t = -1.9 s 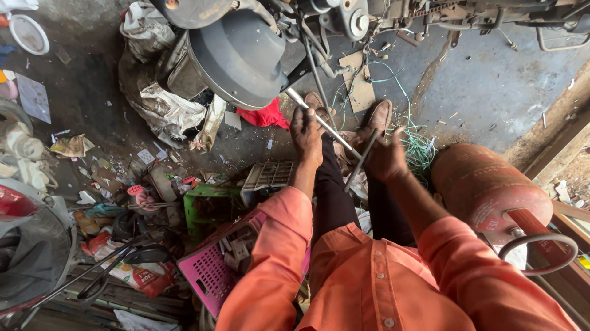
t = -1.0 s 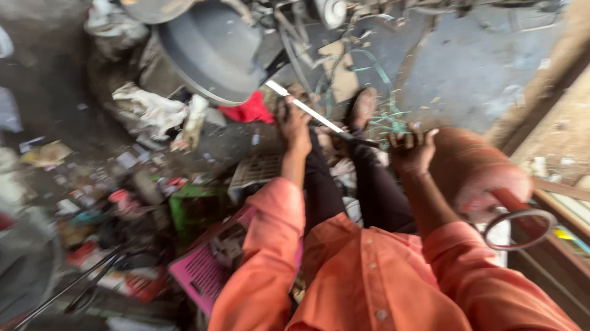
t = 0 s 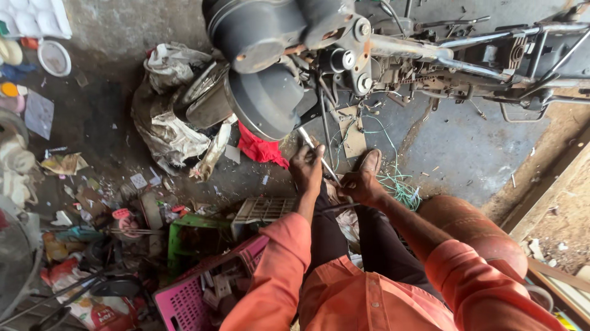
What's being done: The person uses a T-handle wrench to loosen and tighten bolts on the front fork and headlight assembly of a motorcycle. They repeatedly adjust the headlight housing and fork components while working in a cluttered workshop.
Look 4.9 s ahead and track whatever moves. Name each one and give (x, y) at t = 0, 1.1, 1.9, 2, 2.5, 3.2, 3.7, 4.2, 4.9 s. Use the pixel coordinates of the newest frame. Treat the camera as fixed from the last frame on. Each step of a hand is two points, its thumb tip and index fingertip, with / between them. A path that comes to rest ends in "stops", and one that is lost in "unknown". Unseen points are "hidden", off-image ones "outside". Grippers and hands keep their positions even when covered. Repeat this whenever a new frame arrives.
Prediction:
T-handle socket wrench: (324, 165) (337, 154) (340, 156) (339, 156) (336, 157) (343, 164) (349, 159) (390, 188) (414, 199)
left hand: (322, 147)/(319, 147) (328, 135)/(321, 125) (326, 129)/(324, 126) (321, 132)/(321, 125) (310, 128)/(316, 123) (309, 126)/(315, 125) (302, 131)/(313, 128) (302, 128)/(314, 124) (309, 127)/(314, 126)
right hand: (341, 192)/(342, 187) (348, 176)/(347, 176) (352, 179)/(353, 171) (351, 179)/(352, 171) (351, 182)/(354, 178) (358, 182)/(362, 180) (345, 161)/(352, 156) (378, 185)/(384, 186) (404, 198)/(408, 199)

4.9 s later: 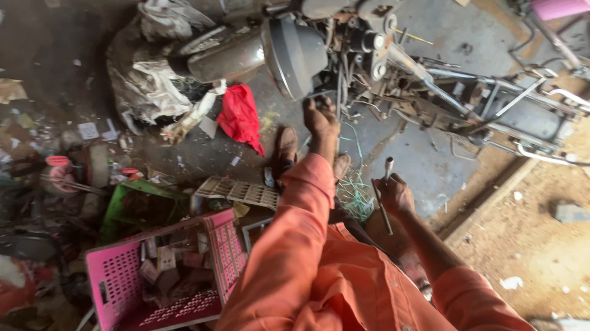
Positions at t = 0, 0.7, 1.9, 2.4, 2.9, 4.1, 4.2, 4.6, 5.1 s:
T-handle socket wrench: (384, 182) (399, 183) (307, 120) (365, 165) (355, 165) (314, 143) (328, 148) (294, 77) (240, 73)
round black headlight with chrome rim: (296, 57) (296, 57) (274, 62) (274, 66) (271, 65) (258, 59) (268, 77) (256, 67) (249, 72)
left hand: (308, 97)/(314, 97) (273, 100)/(285, 101) (256, 64)/(248, 57) (243, 64)/(257, 63) (251, 71)/(250, 61) (240, 72)/(255, 70) (239, 65)/(260, 64) (225, 61)/(249, 58) (220, 69)/(243, 66)
right hand: (377, 179)/(378, 182) (391, 185)/(391, 191) (316, 139)/(309, 124) (320, 167)/(324, 154) (330, 163)/(330, 161) (311, 176)/(308, 186) (314, 176)/(316, 186) (266, 120)/(306, 104) (243, 114)/(262, 85)

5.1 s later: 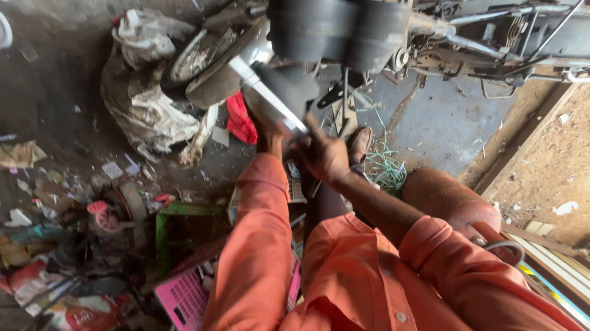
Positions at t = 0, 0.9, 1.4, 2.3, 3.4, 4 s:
T-handle socket wrench: (278, 106) (270, 158) (271, 152) (349, 176) (352, 143) (365, 164)
round black headlight with chrome rim: (281, 95) (280, 115) stops
black twin-dial gauge cluster: (339, 32) (339, 32) (303, 61) (206, 114) (224, 81) (219, 91)
left hand: (244, 93)/(264, 81) (244, 116)/(236, 104) (309, 112)/(301, 88) (256, 106)/(267, 110) (248, 106)/(257, 118) (220, 112)/(234, 124)
right hand: (294, 147)/(306, 111) (296, 165)/(301, 154) (299, 162)/(300, 150) (365, 190)/(364, 181) (360, 162)/(366, 166) (373, 177)/(375, 179)

